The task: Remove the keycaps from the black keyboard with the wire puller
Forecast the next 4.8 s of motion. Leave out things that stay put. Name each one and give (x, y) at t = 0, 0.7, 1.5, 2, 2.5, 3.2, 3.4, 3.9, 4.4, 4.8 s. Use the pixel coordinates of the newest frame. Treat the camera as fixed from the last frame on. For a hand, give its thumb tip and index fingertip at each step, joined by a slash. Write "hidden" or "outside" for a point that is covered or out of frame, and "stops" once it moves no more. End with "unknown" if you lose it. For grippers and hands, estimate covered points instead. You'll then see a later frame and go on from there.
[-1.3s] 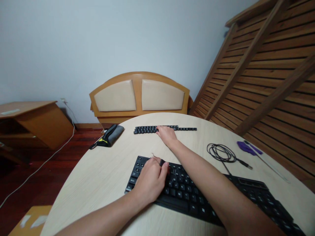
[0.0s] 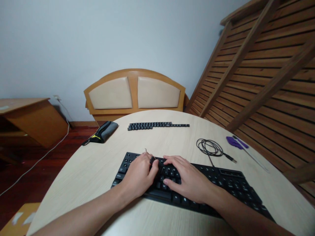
black keycap: hidden hidden hidden hidden hidden hidden hidden (164, 168) (165, 162) (169, 162)
left hand: (157, 159)/(156, 169) (156, 159)/(159, 161) (161, 159)/(163, 165) (160, 160)/(155, 171) (161, 159)/(153, 174) (160, 158)/(153, 173) (160, 159)/(154, 173) (159, 154)/(152, 171) (157, 153)/(153, 169) (159, 155)/(160, 164)
right hand: (167, 180)/(164, 166) (168, 180)/(164, 171) (169, 177)/(164, 172) (169, 176)/(165, 172) (168, 175)/(165, 172) (169, 174)/(165, 172) (169, 174)/(165, 172) (169, 172)/(166, 170) (169, 169)/(166, 166) (170, 166)/(168, 163)

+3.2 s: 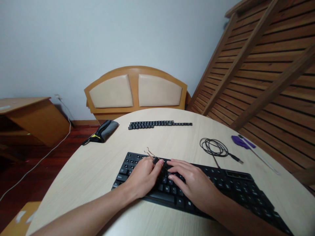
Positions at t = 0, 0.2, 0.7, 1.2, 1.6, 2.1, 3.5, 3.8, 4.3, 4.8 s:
wire keycap puller: (156, 160) (156, 160) (151, 156) (151, 156) (155, 157) (156, 158) (156, 159) (156, 158) (156, 160) (156, 161)
black keycap: hidden hidden (166, 171) (168, 164) (171, 163) (168, 136) (155, 127) stops
left hand: (162, 159)/(155, 175) (162, 160)/(156, 175) (161, 155)/(153, 172) (159, 153)/(154, 171) (161, 156)/(162, 165) (162, 157)/(162, 166) (162, 158)/(162, 163) (161, 158)/(162, 163) (161, 159)/(162, 163) (162, 159)/(162, 166)
right hand: (171, 175)/(168, 173) (172, 176)/(167, 174) (171, 173)/(168, 171) (172, 171)/(169, 168) (173, 167)/(171, 165) (169, 137)/(168, 136) (156, 128)/(156, 126) (156, 128)/(155, 125) (162, 140)/(161, 130) (172, 177)/(169, 164)

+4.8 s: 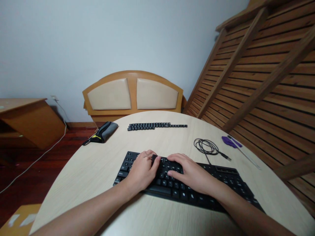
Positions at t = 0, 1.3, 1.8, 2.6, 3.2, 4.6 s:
wire keycap puller: (154, 159) (157, 165) (157, 164) (158, 163) (157, 161) (154, 158)
left hand: (159, 157)/(160, 163) (163, 163)/(163, 172) (163, 161)/(162, 173) (164, 160)/(163, 170) (163, 159)/(161, 173) (161, 155)/(159, 170)
right hand: (169, 172)/(166, 161) (173, 173)/(169, 171) (172, 173)/(168, 170) (172, 173)/(168, 171) (171, 172)/(168, 172) (173, 170)/(171, 172)

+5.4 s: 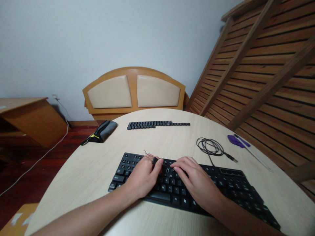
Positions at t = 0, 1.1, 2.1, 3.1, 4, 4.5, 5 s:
black keyboard: (185, 186) (185, 186) (185, 186) (185, 186) (185, 186) (183, 186) (175, 186)
black keycap: (170, 170) (173, 168) (167, 142) (157, 126) stops
right hand: (176, 168)/(171, 169) (175, 169)/(169, 165) (170, 143)/(168, 141) (159, 126)/(158, 127) (160, 126)/(160, 123) (173, 178)/(169, 162) (165, 184)/(160, 162)

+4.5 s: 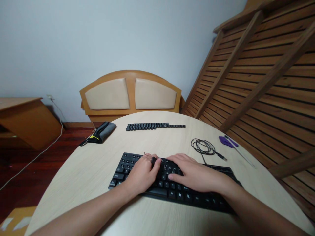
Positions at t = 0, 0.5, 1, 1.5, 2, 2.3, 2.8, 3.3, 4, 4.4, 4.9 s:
black keyboard: (178, 182) (171, 182) stops
black keycap: hidden hidden hidden hidden hidden hidden hidden (164, 167) (167, 168) (167, 164) (166, 155)
left hand: (160, 158)/(160, 167) (159, 158)/(159, 167) (161, 158)/(161, 164) (163, 161)/(164, 170) (158, 157)/(157, 170) (159, 160)/(157, 171) (161, 158)/(159, 173) (157, 153)/(152, 169) (159, 156)/(158, 167) (161, 158)/(159, 161) (161, 158)/(160, 161)
right hand: (169, 175)/(166, 161) (162, 181)/(158, 161) (168, 176)/(162, 168) (169, 175)/(165, 173) (168, 175)/(164, 172) (168, 175)/(164, 172) (167, 174)/(164, 173) (168, 173)/(165, 170) (171, 171)/(167, 169) (171, 166)/(167, 165) (168, 154)/(166, 154)

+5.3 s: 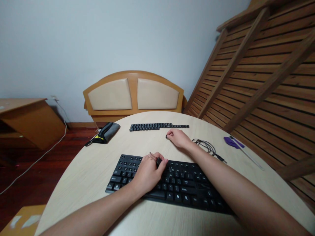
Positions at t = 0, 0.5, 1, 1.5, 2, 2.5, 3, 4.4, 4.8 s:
black keyboard: (177, 184) (177, 184) (177, 184) (177, 184) (177, 184) (173, 181) (169, 181) stops
black keycap: (167, 136) (162, 130) stops
left hand: (166, 159)/(165, 163) (166, 160)/(165, 163) (166, 159)/(164, 164) (165, 159)/(164, 163) (166, 159)/(165, 163) (166, 160)/(165, 164) (164, 156)/(163, 162) (166, 160)/(163, 170) (165, 159)/(163, 169)
right hand: (168, 136)/(167, 137) (163, 129)/(163, 129) (162, 128)/(161, 127) (162, 130)/(161, 125) (172, 155)/(170, 145) (172, 192)/(170, 161) (177, 194)/(172, 176) (178, 184)/(171, 179) (177, 183)/(171, 176)

